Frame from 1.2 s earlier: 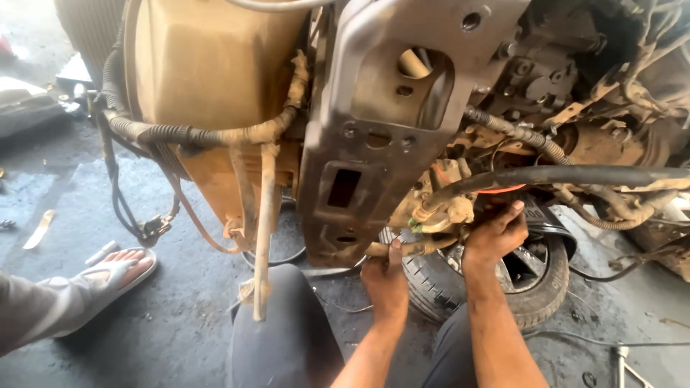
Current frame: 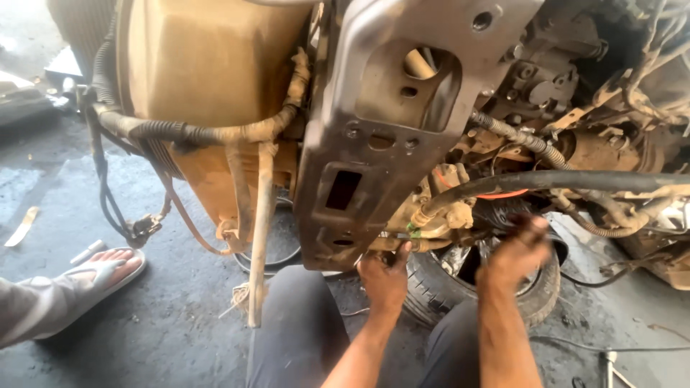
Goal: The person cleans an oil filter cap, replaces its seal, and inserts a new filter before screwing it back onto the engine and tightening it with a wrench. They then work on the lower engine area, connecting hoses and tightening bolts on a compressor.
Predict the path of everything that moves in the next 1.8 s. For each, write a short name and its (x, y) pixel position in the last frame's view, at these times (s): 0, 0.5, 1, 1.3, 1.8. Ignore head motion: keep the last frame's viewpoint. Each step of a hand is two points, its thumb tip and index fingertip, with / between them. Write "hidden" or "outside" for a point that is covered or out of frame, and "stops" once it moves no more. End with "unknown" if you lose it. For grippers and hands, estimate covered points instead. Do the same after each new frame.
small metal bolt: hidden hidden (461, 287) (476, 258) (472, 239)
left hand: (408, 245)/(396, 242) (415, 249)/(396, 243) (451, 271)/(463, 259) (425, 269)/(424, 263) (380, 290)/(372, 277)
right hand: (541, 221)/(517, 218) (518, 263)/(514, 261) (464, 301)/(476, 286) (485, 266)/(495, 258) (466, 244)/(474, 238)

